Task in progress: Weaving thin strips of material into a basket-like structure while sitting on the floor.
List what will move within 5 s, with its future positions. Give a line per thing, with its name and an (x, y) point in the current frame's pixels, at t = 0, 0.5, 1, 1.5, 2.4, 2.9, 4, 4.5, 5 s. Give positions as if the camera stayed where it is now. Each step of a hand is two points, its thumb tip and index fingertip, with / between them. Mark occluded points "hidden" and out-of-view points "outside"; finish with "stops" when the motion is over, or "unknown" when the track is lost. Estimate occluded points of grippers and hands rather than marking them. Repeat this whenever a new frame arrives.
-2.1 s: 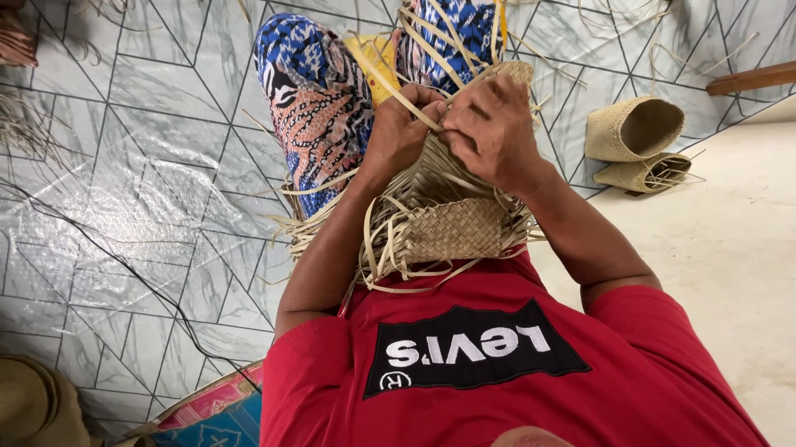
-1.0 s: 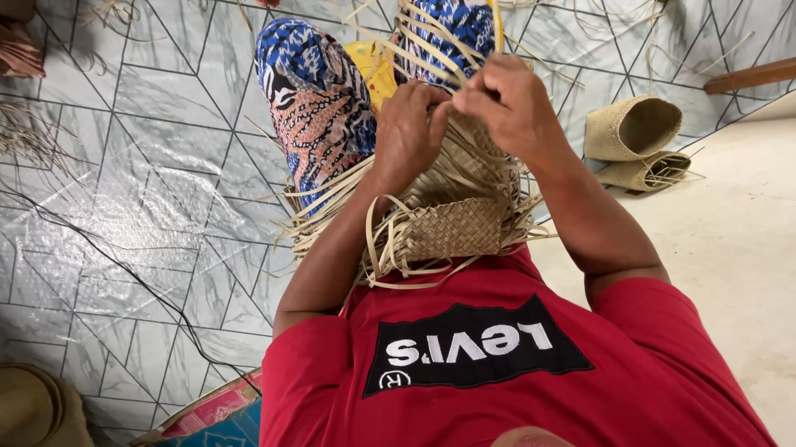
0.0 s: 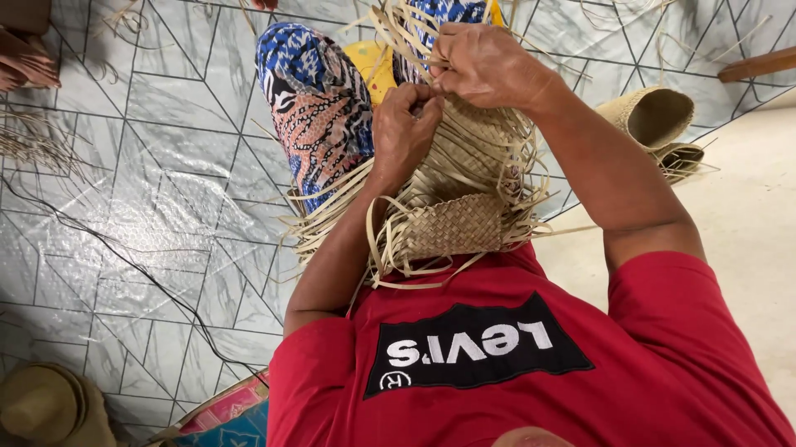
partly woven straw basket with loose strips: (458, 176) (459, 177) (455, 178) (457, 179) (458, 181) (456, 179) (459, 182) (459, 183) (470, 188)
left hand: (438, 101)/(432, 106) (438, 99)/(433, 108) (438, 100)/(438, 99) (441, 92)/(439, 100) (453, 102)/(440, 85) (444, 100)/(434, 107) (448, 91)/(446, 97) (446, 100)/(451, 101) (455, 110)/(448, 103)
right hand: (443, 77)/(448, 68) (424, 74)/(437, 62) (464, 133)/(473, 126) (482, 93)/(482, 99) (446, 83)/(438, 86) (439, 72)/(464, 66) (477, 131)/(472, 126) (471, 113)/(468, 94) (470, 103)/(449, 95)

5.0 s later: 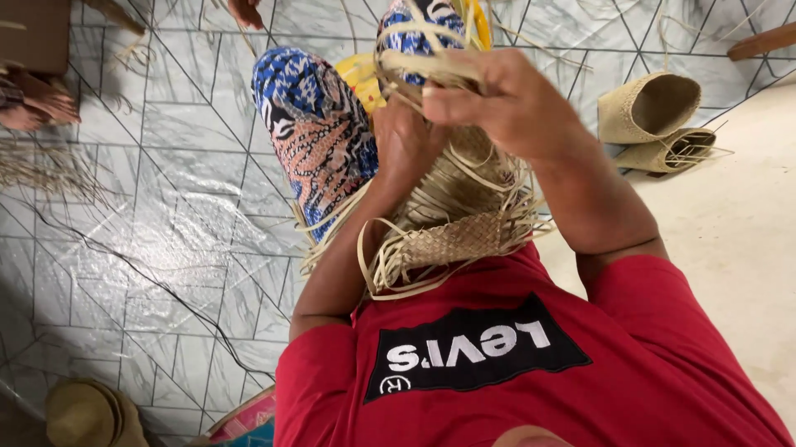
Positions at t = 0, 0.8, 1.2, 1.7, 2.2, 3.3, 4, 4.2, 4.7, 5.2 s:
left hand: (441, 114)/(432, 108) (435, 100)/(443, 98) (439, 96)/(433, 117) (441, 83)/(439, 74) (437, 84)/(441, 84) (444, 92)/(438, 92) (440, 96)/(431, 81) (445, 96)/(435, 99) (436, 93)/(433, 83) (446, 85)/(431, 71)
right hand: (439, 109)/(420, 102) (446, 82)/(441, 64) (420, 94)/(431, 80) (450, 113)/(459, 102) (460, 102)/(469, 94) (393, 64)/(396, 53) (436, 90)/(448, 82) (440, 77)/(449, 64) (444, 79)/(448, 68) (441, 75)/(422, 56)

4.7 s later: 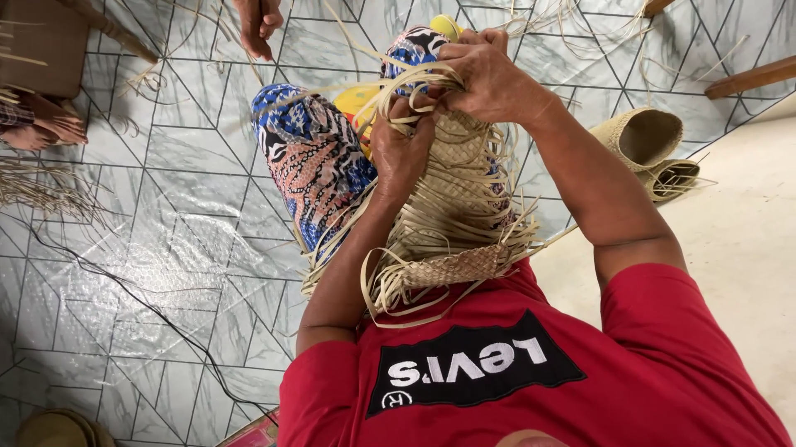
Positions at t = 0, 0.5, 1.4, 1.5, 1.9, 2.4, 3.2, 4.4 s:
partly woven straw basket with loose strips: (453, 199) (457, 196) (451, 202) (449, 202) (456, 200) (455, 201) (455, 207) (431, 210)
left hand: (433, 117)/(430, 108) (443, 110)/(428, 97) (439, 116)/(432, 104) (438, 112)/(433, 101) (442, 106)/(435, 100) (439, 113)/(432, 118) (443, 109)/(440, 100) (236, 37)/(242, 31)
right hand: (441, 105)/(444, 95) (438, 101)/(420, 83) (419, 87)/(422, 82) (434, 75)/(425, 71) (419, 75)/(423, 70) (456, 116)/(453, 101) (448, 175)/(430, 159) (433, 154)/(444, 113)

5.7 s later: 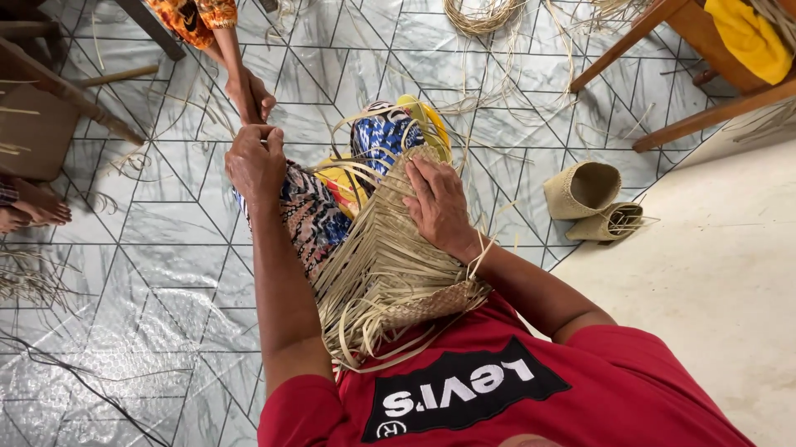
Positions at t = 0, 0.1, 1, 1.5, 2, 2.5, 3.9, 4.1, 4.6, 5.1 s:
left hand: (275, 132)/(271, 134) (274, 131)/(272, 134) (225, 132)/(251, 156) (241, 121)/(226, 127) (249, 132)/(226, 98) (278, 132)/(281, 151) (276, 130)/(273, 148) (284, 126)/(270, 132) (393, 146)/(376, 145) (387, 138)/(381, 144)
right hand: (401, 198)/(406, 163) (401, 198)/(406, 162) (403, 194)/(406, 161) (404, 200)/(409, 163) (403, 199)/(408, 163) (401, 196)/(405, 161) (402, 191)/(406, 157) (403, 192)/(406, 159) (412, 167)/(408, 165) (404, 164)/(409, 167)

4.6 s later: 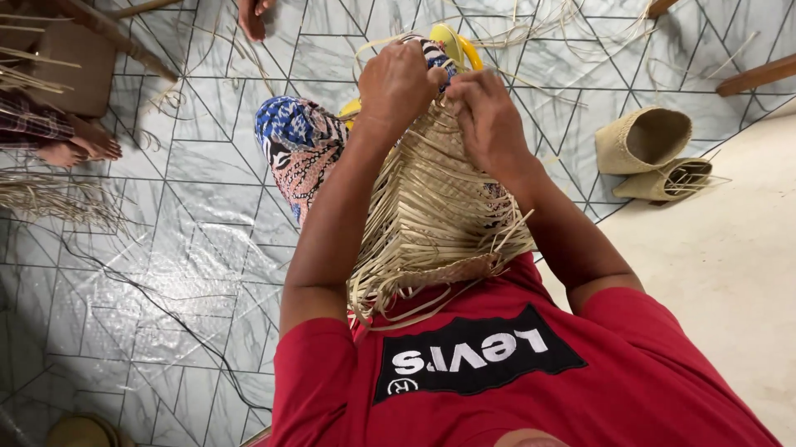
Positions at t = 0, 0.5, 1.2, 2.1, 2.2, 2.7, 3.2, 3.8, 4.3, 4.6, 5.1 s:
left hand: (435, 73)/(415, 71) (427, 63)/(420, 70) (436, 70)/(442, 65) (441, 74)/(427, 71) (429, 64)/(430, 55) (449, 70)/(449, 67) (430, 104)/(420, 107) (430, 110)/(428, 112) (190, 182)/(193, 185) (371, 145)/(370, 124) (435, 109)/(441, 96)

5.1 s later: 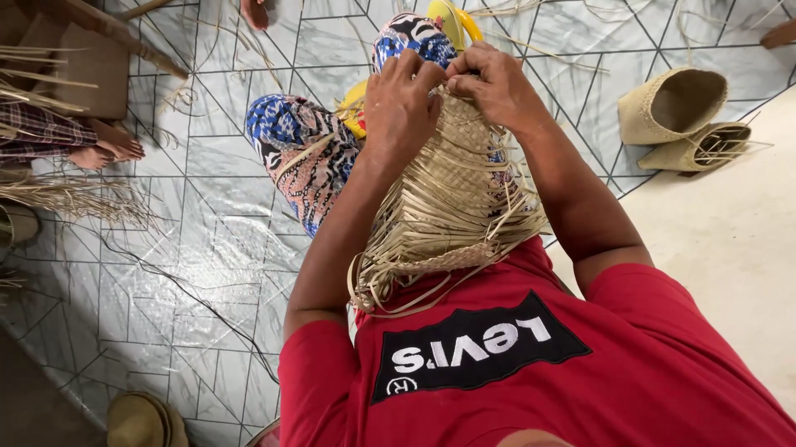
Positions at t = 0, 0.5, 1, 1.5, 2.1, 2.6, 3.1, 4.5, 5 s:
partly woven straw basket with loose strips: (448, 186) (444, 189) (446, 189) (447, 189) (446, 189) (447, 188) (447, 188) (431, 179) (435, 182)
left hand: (432, 92)/(435, 78) (438, 68)/(432, 73) (447, 71)/(436, 67) (440, 95)/(438, 93) (431, 81)/(428, 86) (439, 82)/(431, 84) (449, 78)/(445, 76) (386, 134)/(382, 123) (380, 128)/(374, 121)
right hand: (451, 85)/(451, 86) (452, 87)/(450, 88) (449, 66)/(454, 84) (449, 83)/(451, 90) (450, 90)/(451, 91) (450, 79)/(452, 86) (447, 77)/(451, 87) (448, 61)/(448, 69) (441, 60)/(441, 67)

